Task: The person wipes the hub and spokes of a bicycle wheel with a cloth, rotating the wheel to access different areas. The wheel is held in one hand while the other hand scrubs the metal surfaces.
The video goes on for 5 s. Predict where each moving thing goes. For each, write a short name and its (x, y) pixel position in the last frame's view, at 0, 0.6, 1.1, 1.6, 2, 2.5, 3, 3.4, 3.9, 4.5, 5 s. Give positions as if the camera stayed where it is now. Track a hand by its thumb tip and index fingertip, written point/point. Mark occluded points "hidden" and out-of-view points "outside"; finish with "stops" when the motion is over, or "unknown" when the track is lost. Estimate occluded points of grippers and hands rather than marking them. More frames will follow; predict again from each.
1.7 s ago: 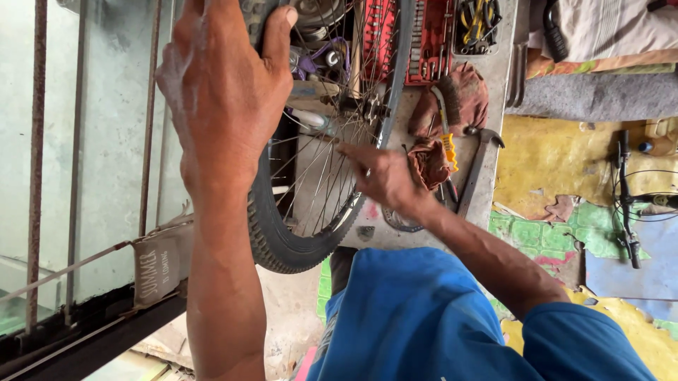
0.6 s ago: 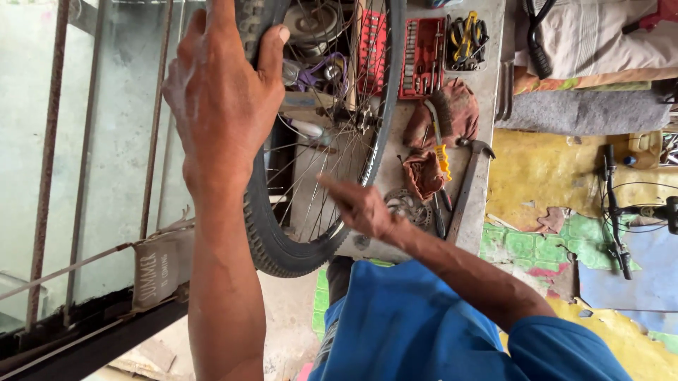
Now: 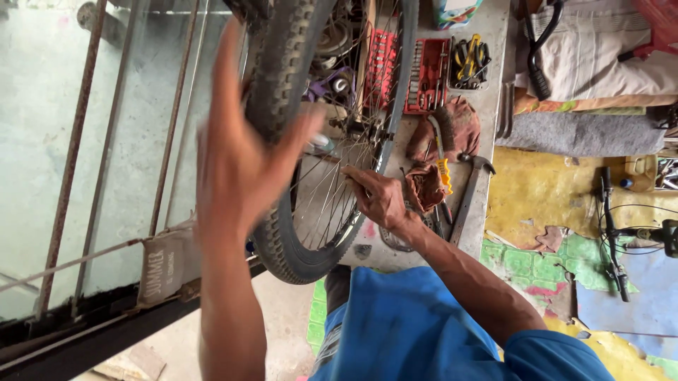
bicycle wheel with black knobby tire: (328, 132) (319, 138) (332, 112) (327, 107) (332, 111) (329, 114) (326, 113) (331, 113) (327, 112) (328, 111) (318, 115)
small scrap of scrubbing cloth: (344, 168) (336, 173) (358, 162) (313, 184) (324, 151) (325, 152) (347, 138) (364, 127) (367, 130) (325, 152) (332, 145)
left hand: (315, 123)/(225, 39) (287, 230)/(246, 212) (305, 142)/(260, 120) (291, 98)/(245, 82) (302, 107)/(251, 85) (294, 107)/(247, 92) (293, 114)/(244, 96) (293, 113)/(245, 96) (286, 112)/(240, 98) (291, 114)/(243, 100) (277, 111)/(232, 98)
right hand: (348, 180)/(343, 168) (341, 186)/(336, 170) (360, 180)/(360, 166) (332, 213)/(315, 187) (341, 183)/(329, 155) (337, 171)/(327, 156) (355, 153)/(349, 136) (367, 149)/(366, 130) (367, 151)/(368, 134) (332, 172)/(325, 150) (345, 172)/(340, 146)

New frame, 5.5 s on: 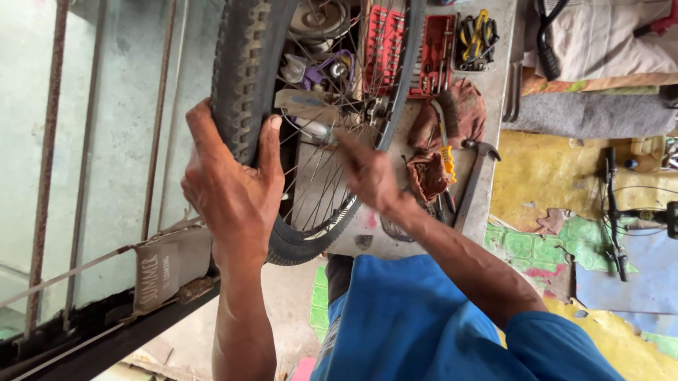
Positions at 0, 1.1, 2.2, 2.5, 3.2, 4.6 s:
bicycle wheel with black knobby tire: (317, 119) (318, 123) (325, 121) (322, 125) (324, 123) (318, 133)
small scrap of scrubbing cloth: (339, 132) (319, 164) (302, 183) (343, 138) (322, 176) (322, 182)
left hand: (275, 117)/(216, 101) (280, 128)/(223, 116) (290, 131)/(233, 120) (287, 132)/(227, 120) (287, 127)/(230, 114) (281, 139)/(222, 128)
right hand: (343, 153)/(334, 129) (331, 184)/(311, 156) (320, 206)/(301, 177) (370, 170)/(339, 135) (338, 194)/(321, 175) (337, 210)/(321, 184)

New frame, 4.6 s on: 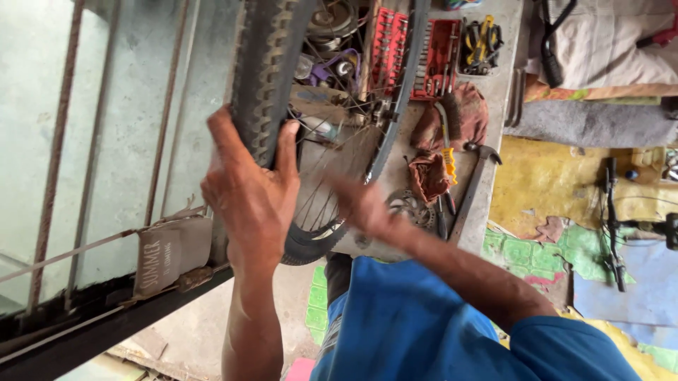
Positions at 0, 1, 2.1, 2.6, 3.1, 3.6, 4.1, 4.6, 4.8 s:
bicycle wheel with black knobby tire: (325, 119) (332, 113) (337, 120) (340, 118) (342, 118) (339, 123) (330, 119) (319, 112) (315, 112)
small scrap of scrubbing cloth: (325, 175) (302, 216) (343, 154) (349, 164) (330, 158) (331, 154) (367, 135) (310, 186) (324, 170)
left hand: (289, 124)/(233, 109) (300, 122)/(245, 107) (312, 127)/(252, 112) (314, 126)/(253, 109) (319, 128)/(255, 111) (316, 135)/(252, 117) (299, 120)/(239, 102) (282, 113)/(230, 99) (281, 117)/(222, 100)
right hand: (339, 203)/(324, 176) (334, 230)/(313, 213) (357, 159)/(346, 160) (366, 168)/(348, 167) (347, 163)/(336, 165) (345, 164)/(333, 158) (372, 160)/(368, 134) (336, 196)/(316, 176) (335, 193)/(317, 168)

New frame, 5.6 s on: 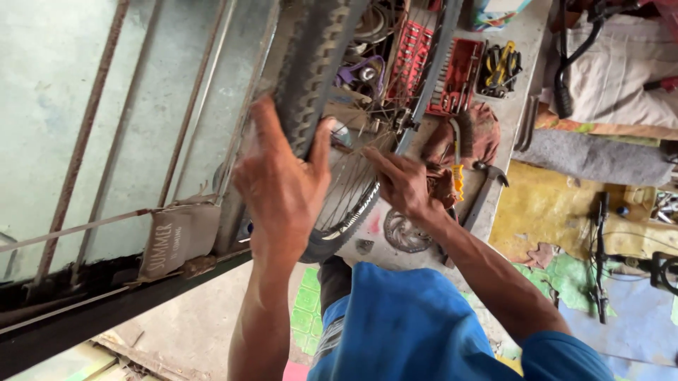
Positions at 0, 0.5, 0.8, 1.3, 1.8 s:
small scrap of scrubbing cloth: (367, 150) (379, 153) (335, 215) (342, 212) (367, 177)
left hand: (330, 118)/(272, 93) (344, 122)/(288, 96) (340, 122)/(283, 97) (338, 125)/(282, 100) (341, 129)/(283, 105)
right hand: (382, 171)/(369, 151) (383, 165)/(374, 157) (356, 236)/(339, 218) (359, 225)/(345, 208) (385, 200)/(366, 180)

